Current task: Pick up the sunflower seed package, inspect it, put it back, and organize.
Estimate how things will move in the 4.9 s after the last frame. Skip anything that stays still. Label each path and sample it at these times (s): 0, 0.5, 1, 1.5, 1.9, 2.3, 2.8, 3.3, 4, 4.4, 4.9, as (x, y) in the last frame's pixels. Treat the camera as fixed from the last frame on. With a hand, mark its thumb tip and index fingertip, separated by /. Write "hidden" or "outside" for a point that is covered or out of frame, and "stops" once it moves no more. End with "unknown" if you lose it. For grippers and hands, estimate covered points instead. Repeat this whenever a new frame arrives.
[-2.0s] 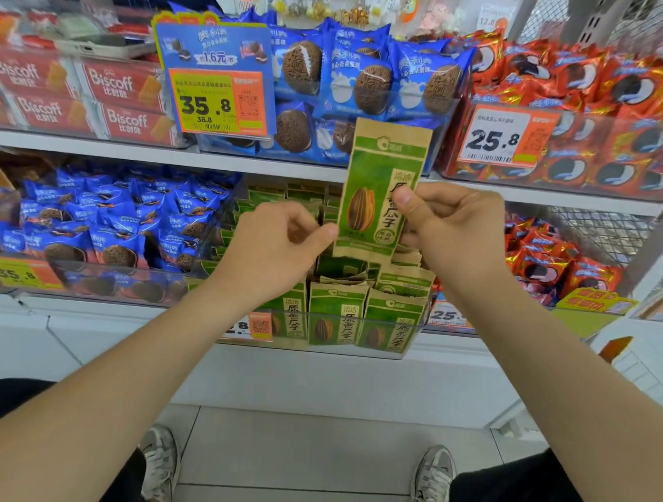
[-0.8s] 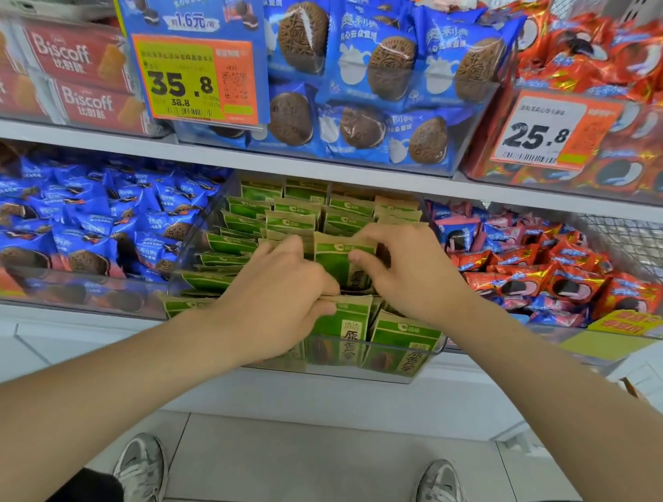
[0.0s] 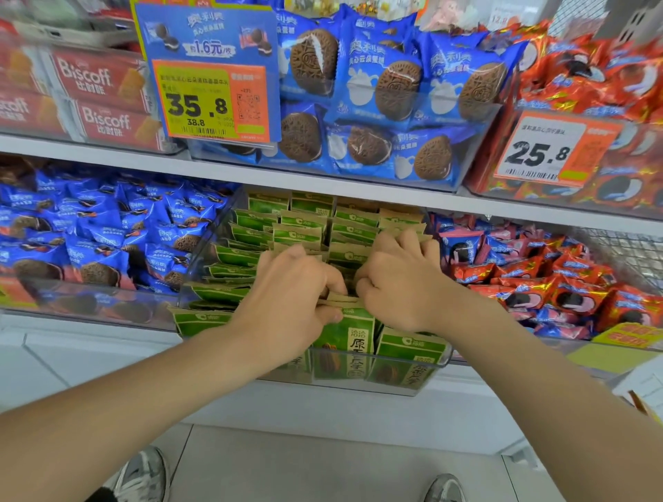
green sunflower seed packet: hidden (349, 279) (354, 253) (382, 256) (348, 284) (347, 300) (351, 297) (357, 241) (362, 252) (359, 234) (362, 241)
left hand: (350, 309)/(351, 288) (348, 290)/(343, 302) (348, 311)/(349, 297) (305, 215)/(322, 235) (321, 235)/(315, 222) (363, 248)/(368, 257) (331, 241)/(335, 258) (354, 269)/(349, 297) (336, 276)/(335, 285) (338, 276)/(346, 262) (375, 293)/(353, 240)
right hand: (363, 277)/(367, 301) (356, 269)/(357, 263) (378, 221)/(381, 220) (447, 195)/(437, 193) (402, 222)/(360, 226) (389, 239)/(372, 252) (338, 287)/(364, 255) (365, 274)/(368, 292) (393, 256)/(394, 255) (415, 261)/(396, 250) (385, 272)/(381, 273)

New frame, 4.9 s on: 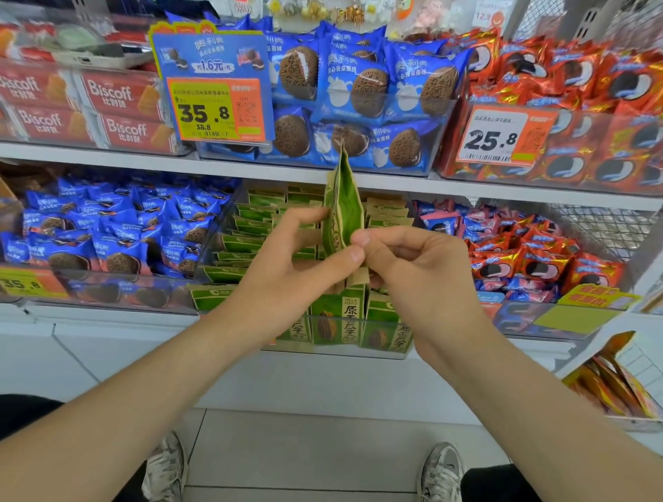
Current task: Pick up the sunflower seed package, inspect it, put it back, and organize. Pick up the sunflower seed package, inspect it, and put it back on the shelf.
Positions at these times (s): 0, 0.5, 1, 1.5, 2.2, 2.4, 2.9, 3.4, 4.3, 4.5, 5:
green sunflower seed packet: (344, 215) (342, 226) (342, 279) (341, 270) (361, 244) (361, 246) (352, 227) (377, 215) (362, 211) (346, 225) (338, 254)
left hand: (355, 255)/(338, 217) (339, 238)/(330, 230) (344, 235)/(345, 256) (317, 222)/(327, 237) (349, 242)/(365, 250) (348, 245)/(360, 248) (347, 230)/(347, 221) (357, 221)/(359, 215) (332, 280)/(326, 245) (331, 288)/(322, 244) (334, 290)/(327, 239)
right hand: (364, 239)/(360, 240) (355, 252)/(351, 256) (361, 225)/(355, 252) (346, 257)/(337, 253) (364, 251)/(364, 248) (374, 242)/(365, 243) (370, 234)/(377, 215) (380, 225)/(418, 149) (366, 220)/(381, 172) (351, 227)/(347, 192) (346, 244)/(337, 244)

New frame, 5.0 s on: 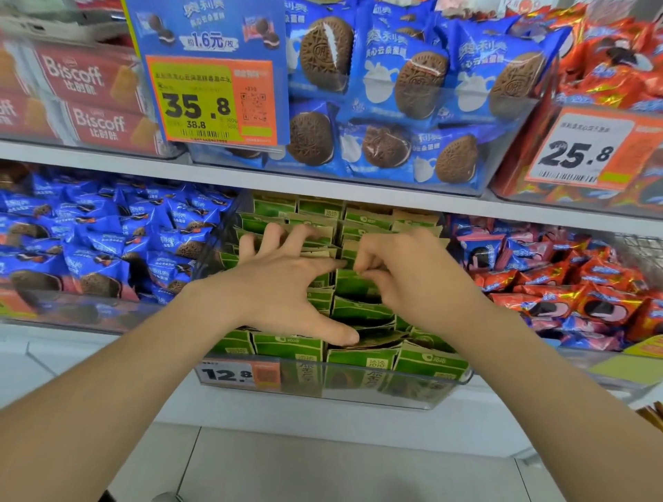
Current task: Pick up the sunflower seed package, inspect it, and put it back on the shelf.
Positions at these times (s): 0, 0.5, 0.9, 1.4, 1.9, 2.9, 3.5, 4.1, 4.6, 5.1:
green sunflower seed packet: hidden hidden hidden hidden (355, 280) (384, 279) (387, 285) (355, 250) (374, 237) (397, 244)
left hand: (357, 336)/(345, 262) (363, 354)/(349, 265) (369, 343)/(352, 327) (371, 319)/(350, 278) (362, 356)/(357, 297) (346, 216)/(365, 258) (380, 235)/(379, 263) (339, 216)/(355, 249) (385, 296)/(400, 307) (359, 287)/(365, 302)
right hand: (370, 271)/(360, 273) (361, 324)/(361, 303) (360, 309)/(381, 312) (374, 261)/(372, 269) (363, 274)/(361, 277) (457, 193)/(445, 174) (413, 212)/(398, 258) (350, 295)/(365, 258) (412, 250)/(394, 296) (403, 252)/(374, 253)

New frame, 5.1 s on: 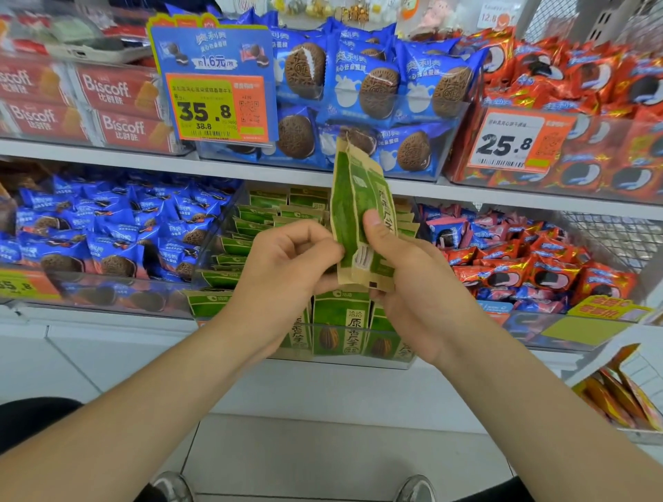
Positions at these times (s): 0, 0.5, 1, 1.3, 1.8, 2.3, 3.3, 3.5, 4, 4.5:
green sunflower seed packet: (364, 215) (355, 203) (349, 202) (364, 195) (340, 262) (336, 269) (410, 181) (396, 192) (350, 237) (335, 255)
left hand: (335, 250)/(340, 261) (322, 240)/(334, 240) (327, 225)/(325, 215) (346, 244)/(348, 217) (349, 218)/(337, 221) (340, 223)/(338, 252) (322, 221)/(330, 229) (336, 249)/(336, 257) (331, 284)/(326, 243) (333, 289)/(331, 247)
right hand: (367, 220)/(347, 225) (384, 215)/(363, 225) (350, 242)/(349, 240) (372, 234)/(364, 228) (360, 226)/(358, 248) (371, 210)/(360, 218) (405, 203)/(424, 160) (392, 208)/(418, 174) (361, 230)/(365, 218) (339, 279)/(338, 267)

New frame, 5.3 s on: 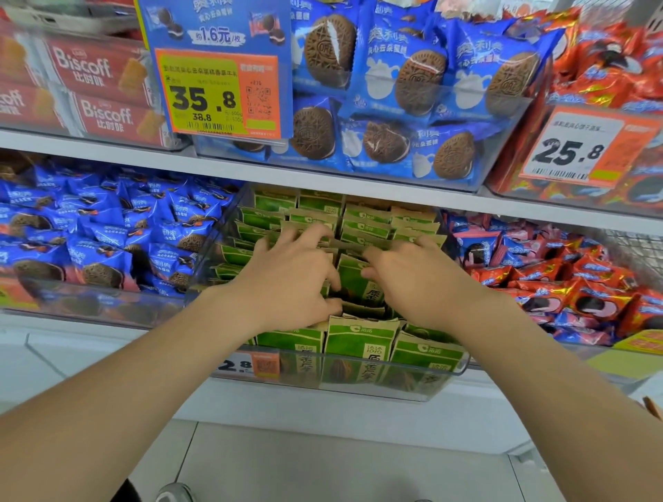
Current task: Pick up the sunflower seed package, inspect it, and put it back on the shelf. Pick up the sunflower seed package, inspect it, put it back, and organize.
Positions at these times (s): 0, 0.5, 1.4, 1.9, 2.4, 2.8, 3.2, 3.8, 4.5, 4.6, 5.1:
green sunflower seed packet: hidden hidden hidden hidden hidden (360, 253) (422, 216) (385, 286) (394, 294) (389, 294) (389, 240)
left hand: (345, 303)/(343, 293) (353, 268)/(327, 296) (353, 274)/(340, 298) (353, 281)/(351, 248) (347, 280)/(343, 239) (347, 281)/(343, 264) (331, 196)/(349, 220) (360, 216)/(359, 225) (387, 243)/(392, 274) (382, 246)/(387, 274) (372, 234)/(367, 277)
right hand: (367, 271)/(364, 263) (355, 245)/(369, 264) (360, 268)/(364, 244) (359, 249)/(360, 227) (358, 251)/(355, 235) (383, 246)/(384, 238) (481, 160)/(479, 150) (431, 240)/(396, 233) (418, 247)/(390, 269) (415, 249)/(387, 268) (389, 269)/(400, 291)

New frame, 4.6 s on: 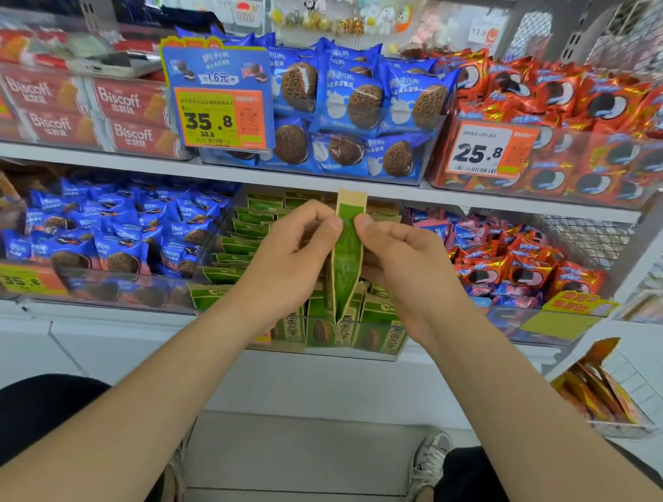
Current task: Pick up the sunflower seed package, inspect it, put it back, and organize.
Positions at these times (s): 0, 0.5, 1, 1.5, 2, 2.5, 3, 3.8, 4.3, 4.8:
green sunflower seed packet: (346, 256) (341, 215) (340, 234) (346, 228) (345, 240) (329, 208) (333, 223) (315, 307) (314, 338) (343, 268)
left hand: (338, 220)/(343, 241) (327, 209)/(328, 242) (327, 272)/(339, 276) (322, 266)/(332, 267) (326, 271)/(335, 254) (335, 258)/(314, 220) (323, 282)/(337, 244) (320, 254)/(308, 251) (329, 290)/(321, 313) (328, 269)/(347, 244)
right hand: (363, 223)/(345, 239) (342, 234)/(354, 253) (345, 248)/(349, 268) (350, 246)/(360, 242) (366, 235)/(360, 235) (358, 252)/(354, 251) (354, 255)/(346, 256) (350, 251)/(328, 266) (333, 316)/(348, 300) (357, 250)/(377, 225)

